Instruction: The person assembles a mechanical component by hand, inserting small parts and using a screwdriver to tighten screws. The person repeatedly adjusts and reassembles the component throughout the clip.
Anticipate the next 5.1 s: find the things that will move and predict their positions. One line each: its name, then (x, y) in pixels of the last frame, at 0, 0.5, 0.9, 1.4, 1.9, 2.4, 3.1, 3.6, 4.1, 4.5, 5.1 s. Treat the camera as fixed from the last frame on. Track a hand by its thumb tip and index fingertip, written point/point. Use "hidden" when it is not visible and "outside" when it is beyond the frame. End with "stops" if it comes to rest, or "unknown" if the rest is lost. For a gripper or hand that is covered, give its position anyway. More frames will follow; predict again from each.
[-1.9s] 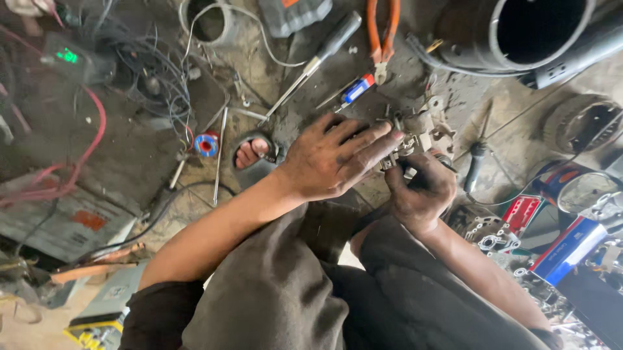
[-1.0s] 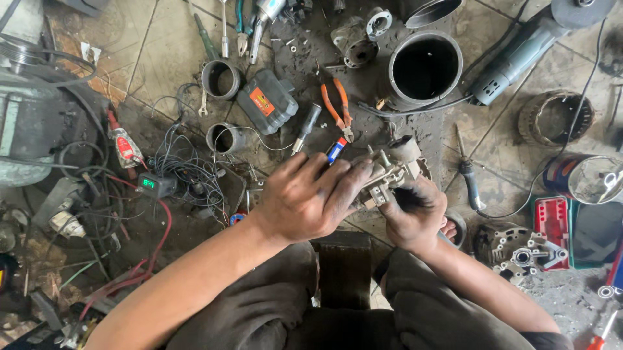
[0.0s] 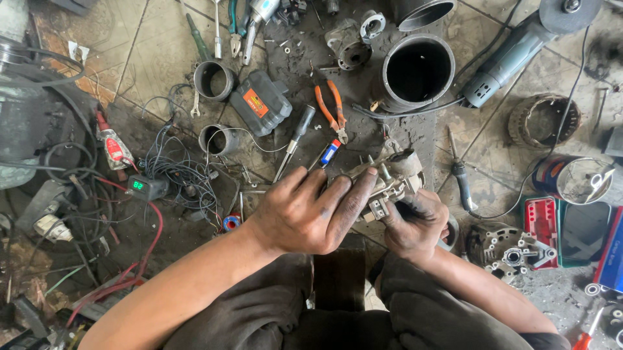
alternator rectifier and brush holder assembly: (387, 183) (389, 184) (389, 185) (389, 185) (387, 184) (371, 172) (353, 167) (342, 171) (321, 191) (312, 192) hidden
thin metal wire pin: hidden hidden hidden hidden hidden hidden (371, 198) (378, 196) (357, 182) (350, 185) (344, 205)
left hand: (353, 197)/(371, 167) (353, 199)/(376, 168) (357, 203)/(378, 171) (359, 207)/(380, 178) (359, 211)/(389, 186) (357, 204)/(365, 151) (349, 187)/(342, 131) (328, 180)/(312, 136) (319, 193)/(306, 167) (333, 211)/(333, 174) (334, 212)/(334, 200)
right hand: (381, 202)/(384, 191) (380, 208)/(392, 198) (380, 212)/(397, 200) (380, 206)/(389, 195) (379, 206)/(391, 206) (380, 198)/(387, 191) (383, 196)/(387, 190) (385, 192)/(393, 187) (374, 184)/(374, 188) (359, 196)/(364, 194) (352, 208)/(357, 201)

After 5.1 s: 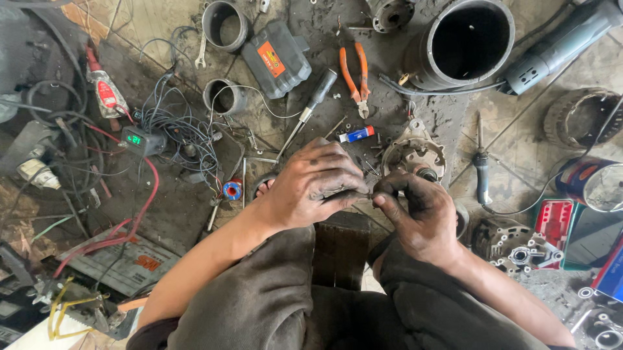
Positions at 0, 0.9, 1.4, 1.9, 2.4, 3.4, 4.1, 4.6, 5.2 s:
alternator rectifier and brush holder assembly: hidden hidden hidden hidden hidden hidden (326, 168) (330, 172) (344, 160)
thin metal wire pin: (370, 195) (362, 192) (353, 196) (360, 193) (358, 192) (353, 190) (359, 168) (364, 170) (352, 175)
left hand: (358, 201)/(362, 190) (343, 192)/(345, 182) (346, 196)/(347, 184) (342, 194)/(346, 181) (336, 188)/(338, 173) (339, 189)/(341, 176) (326, 175)/(302, 149) (330, 173)/(312, 152) (333, 170)/(320, 128)
right hand: (378, 199)/(384, 192) (378, 202)/(384, 193) (361, 202)/(370, 186) (371, 201)/(379, 190) (364, 200)/(375, 181) (361, 196)/(367, 189) (368, 182)/(371, 172) (370, 184)/(376, 175) (358, 188)/(367, 180)

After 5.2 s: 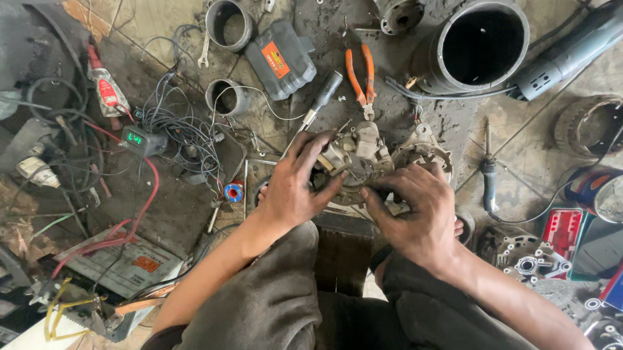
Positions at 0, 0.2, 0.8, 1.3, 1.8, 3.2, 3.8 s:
alternator rectifier and brush holder assembly: (354, 165) (354, 165) (351, 166) (352, 167) (352, 166) (356, 166) (379, 173)
left hand: (341, 175)/(330, 131) (345, 175)/(331, 132) (345, 173)/(330, 136) (344, 174)/(329, 136) (344, 179)/(331, 134) (349, 193)/(337, 142) (353, 200)/(353, 163)

